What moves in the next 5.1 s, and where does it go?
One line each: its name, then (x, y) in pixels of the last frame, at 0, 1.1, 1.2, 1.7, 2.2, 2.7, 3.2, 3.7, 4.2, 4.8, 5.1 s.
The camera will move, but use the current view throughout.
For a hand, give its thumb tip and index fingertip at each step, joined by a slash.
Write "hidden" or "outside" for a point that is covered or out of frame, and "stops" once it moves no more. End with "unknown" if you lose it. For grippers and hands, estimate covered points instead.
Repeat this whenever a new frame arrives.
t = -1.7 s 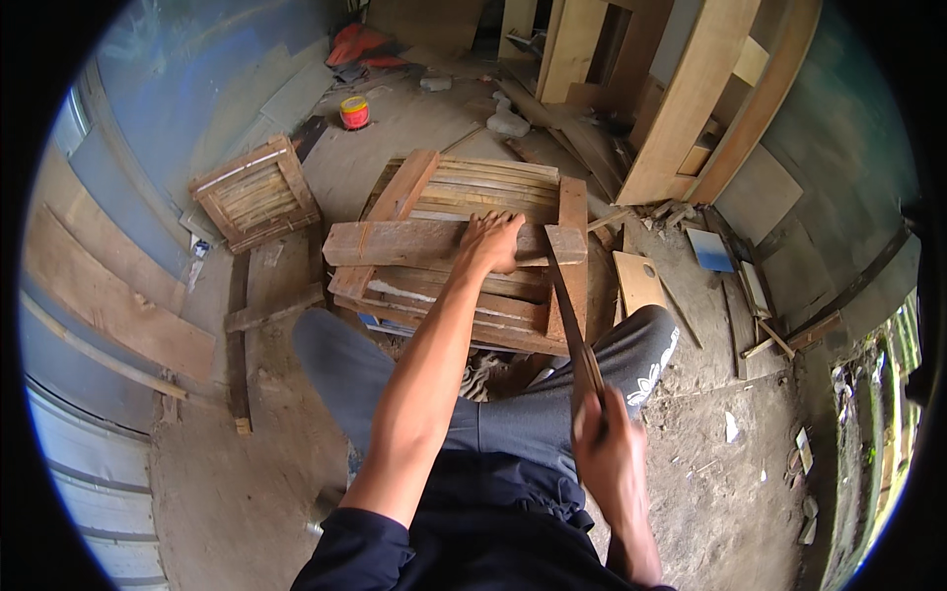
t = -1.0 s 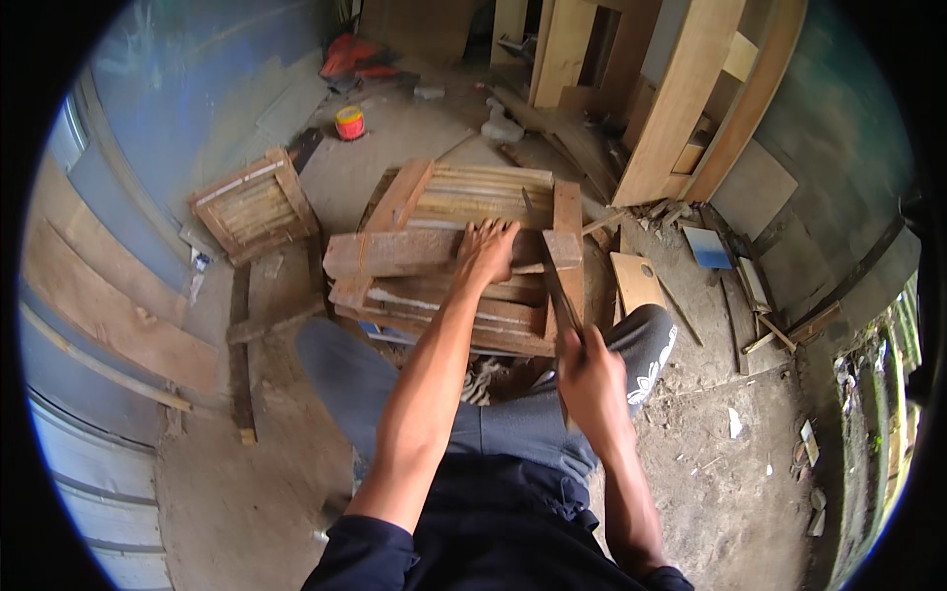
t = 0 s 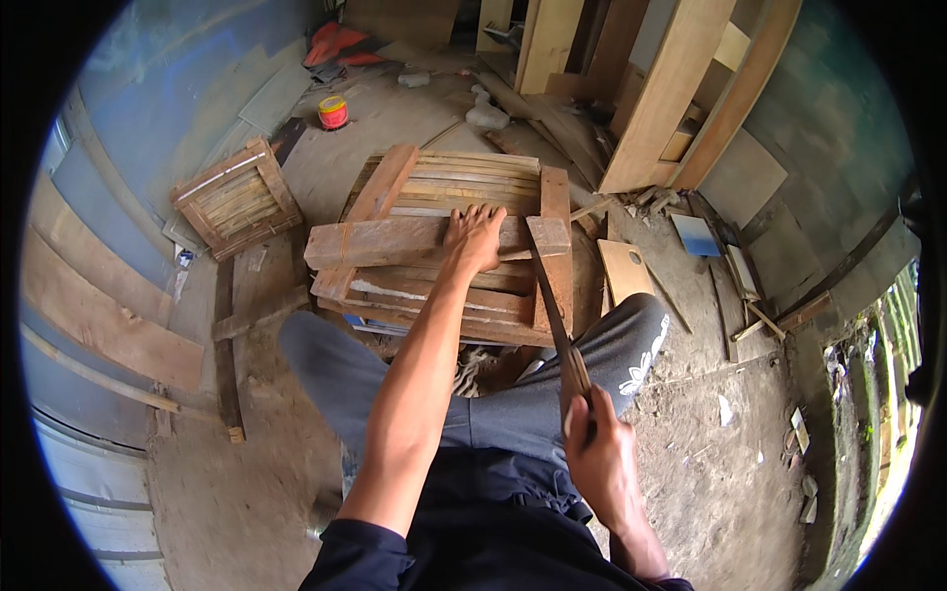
hand saw with wooden handle: (559, 328) (522, 198) (523, 199) (549, 286) (556, 308) (518, 195) (557, 322) (543, 258) (523, 202) (557, 323) (523, 202)
right hand: (580, 400)/(583, 401) (533, 224)/(540, 235) (535, 232)/(542, 243) (563, 336)/(568, 340) (573, 364)/(577, 358) (534, 222)/(541, 235) (579, 398)/(584, 390) (556, 297)/(559, 308) (534, 228)/(541, 249) (573, 393)/(576, 396) (533, 224)/(538, 242)

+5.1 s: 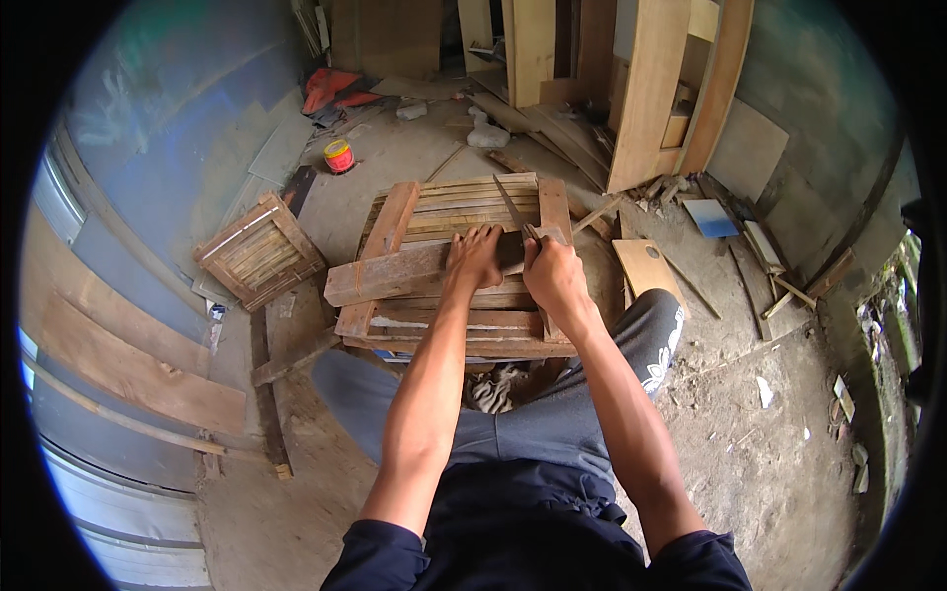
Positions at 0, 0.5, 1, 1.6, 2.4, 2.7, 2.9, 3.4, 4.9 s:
hand saw with wooden handle: (518, 220) (562, 339) (537, 266) (518, 219) (519, 222) (555, 313) (567, 343) (540, 267) (519, 218)
right hand: (530, 240)/(540, 256) (584, 404)/(591, 405) (549, 297)/(559, 305) (531, 242)/(542, 255) (536, 245)/(546, 262) (573, 355)/(580, 363) (595, 422)/(601, 419) (553, 304)/(563, 306) (533, 262)/(542, 272)

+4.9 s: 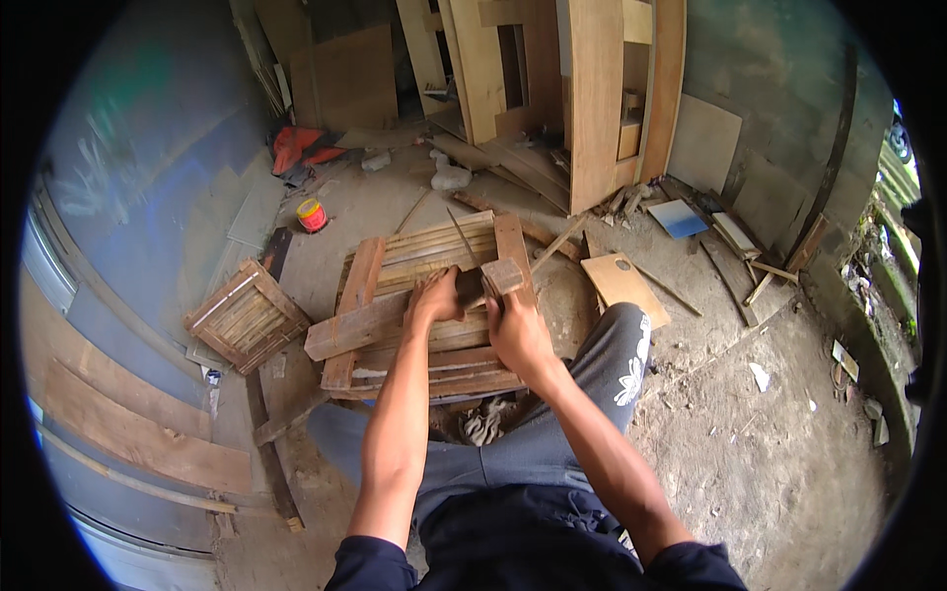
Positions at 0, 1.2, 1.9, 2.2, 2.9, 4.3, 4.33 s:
hand saw with wooden handle: (473, 260) (519, 342) (542, 319) (526, 314) (537, 325) (485, 264) (484, 264)
thick wooden beam: (413, 309) (423, 334) (421, 344) (413, 340) (427, 323) (419, 320) (420, 321)
left hand: (461, 319)/(455, 273) (472, 329)/(441, 303) (463, 333)/(447, 302) (457, 327)/(447, 295) (474, 317)/(461, 283) (455, 318)/(435, 289) (454, 320)/(433, 292)
right hand: (492, 299)/(503, 307) (542, 395)/(555, 362) (589, 405)/(593, 360) (567, 369)/(571, 333) (573, 372)/(570, 354) (511, 282)/(504, 273) (511, 282)/(503, 273)

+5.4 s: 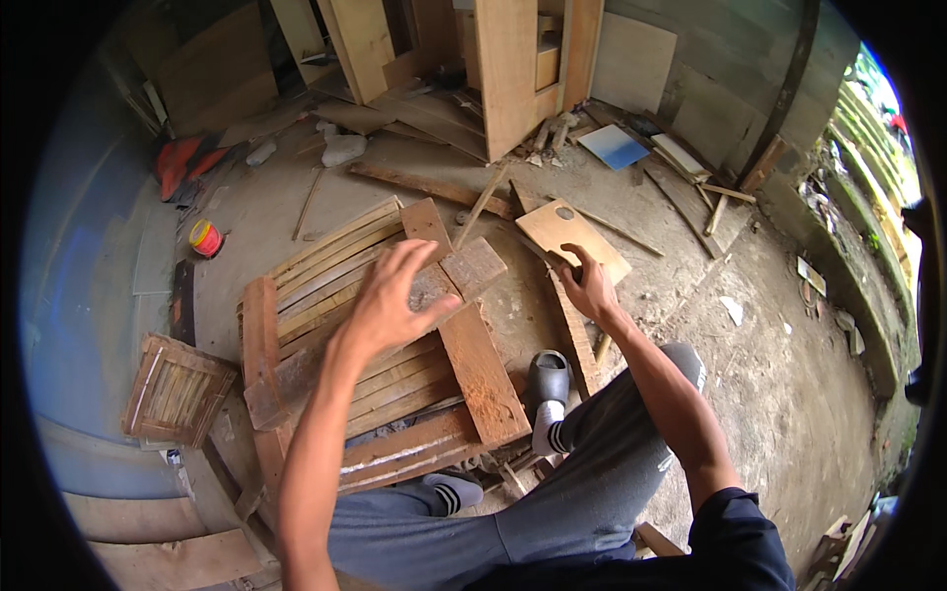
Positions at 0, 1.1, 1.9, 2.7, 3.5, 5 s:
hand saw with wooden handle: (555, 263) hidden hidden (506, 309) (566, 252) (561, 237)
thick wooden beam: (373, 332) (286, 269) (592, 282) (518, 314) (533, 312) (538, 258)
slatted wooden stool: (380, 355) (371, 357) (342, 342) stops
left hand: (453, 308)/(425, 248) (330, 234)/(270, 157) (650, 286)/(545, 167) (546, 323)/(501, 288) (560, 323)/(524, 285) (450, 177)/(521, 174)
right hand: (562, 269)/(564, 249) (483, 396)/(500, 365) (594, 211)/(571, 217) (535, 366)/(532, 343) (570, 277)/(576, 274) (539, 345)/(558, 279)

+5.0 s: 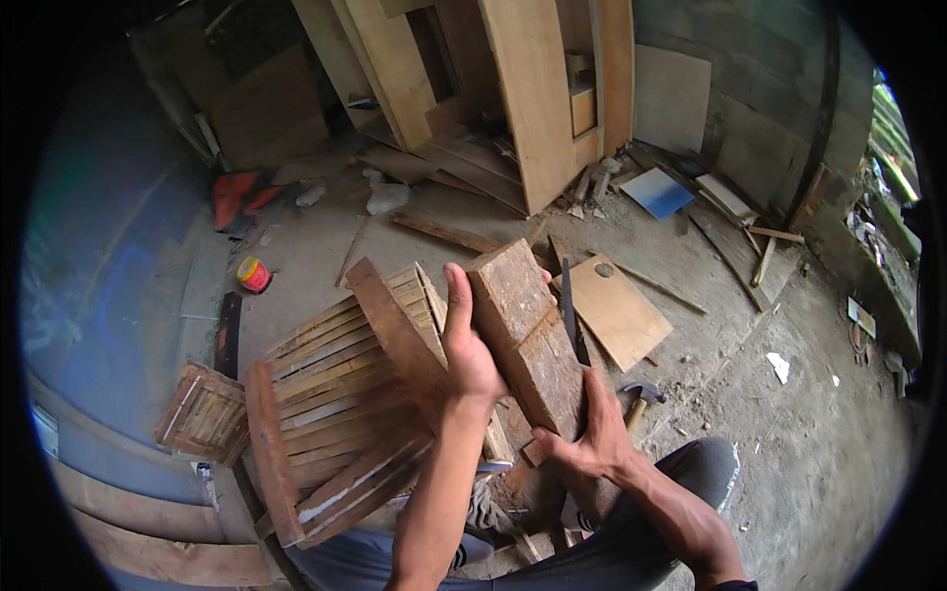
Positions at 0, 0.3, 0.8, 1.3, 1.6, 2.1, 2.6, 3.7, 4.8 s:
hand saw with wooden handle: (570, 318) (569, 324) (566, 328) (568, 312) (568, 289) (557, 312) (539, 345) (493, 467) hidden
thick wooden beam: (536, 347) (532, 351) (528, 356) (557, 359) (564, 367) (554, 366) (407, 500) (280, 568) (493, 357)
left hand: (432, 268)/(517, 255) (457, 295)/(505, 257) (476, 300)/(494, 272) (499, 257)/(493, 261) (582, 304)/(546, 293) (576, 338)/(524, 304) (348, 514)/(300, 440) (221, 588)/(219, 530) (386, 416)/(379, 367)
right hand: (535, 434)/(567, 363) (554, 412)/(568, 349) (557, 342)/(547, 372) (590, 344)/(585, 395) (588, 344)/(574, 368) (589, 361)/(560, 375) (482, 528)/(463, 476) outside/(317, 534) (472, 394)/(469, 326)

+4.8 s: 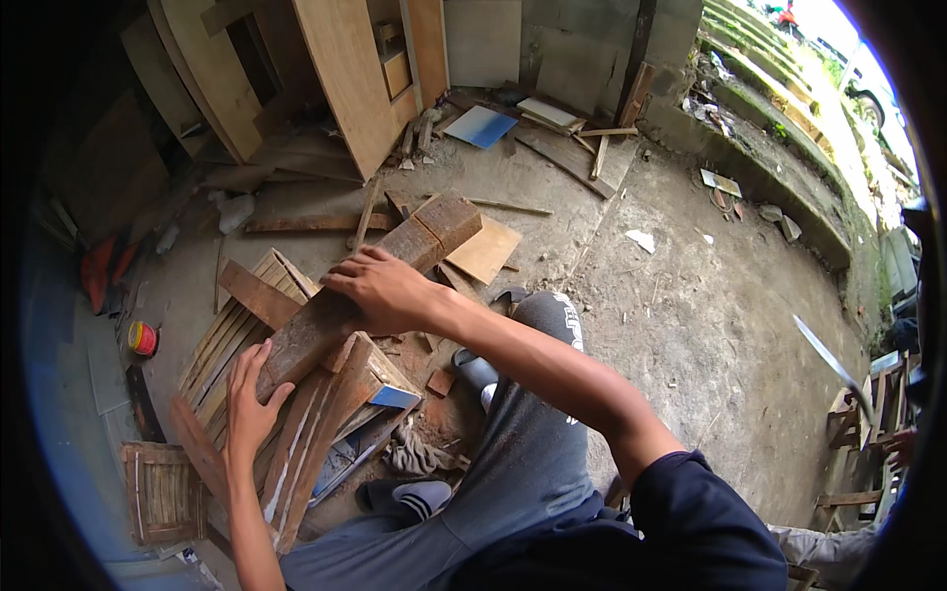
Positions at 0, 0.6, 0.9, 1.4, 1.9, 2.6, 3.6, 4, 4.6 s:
thick wooden beam: (355, 295) (350, 281) (427, 248) (467, 263) (431, 259) (417, 316) (435, 296) (431, 290) (416, 303)
machete: (836, 366) (836, 366) (836, 366) (626, 319) (619, 328) (622, 186) (417, 244) (403, 251) (406, 250)
claw hammer: (514, 309) (514, 309) (514, 309) (514, 309) (514, 309) (514, 309) (515, 308) (515, 308) (577, 254)
left hand: (290, 385)/(267, 342) (289, 280)/(261, 247) (392, 200)/(374, 188) (431, 254)/(409, 239) (415, 257)/(385, 246) (427, 296)/(405, 273) (420, 281)/(411, 286) (415, 287)/(407, 297) (408, 294)/(393, 290)
right hand: (349, 333)/(327, 276) (412, 330)/(419, 265) (479, 285)/(484, 244) (653, 361)/(659, 345) (623, 363)/(631, 355) (597, 260)/(595, 248) (514, 299)/(508, 275) (510, 322)/(524, 320) (569, 241)/(574, 252)

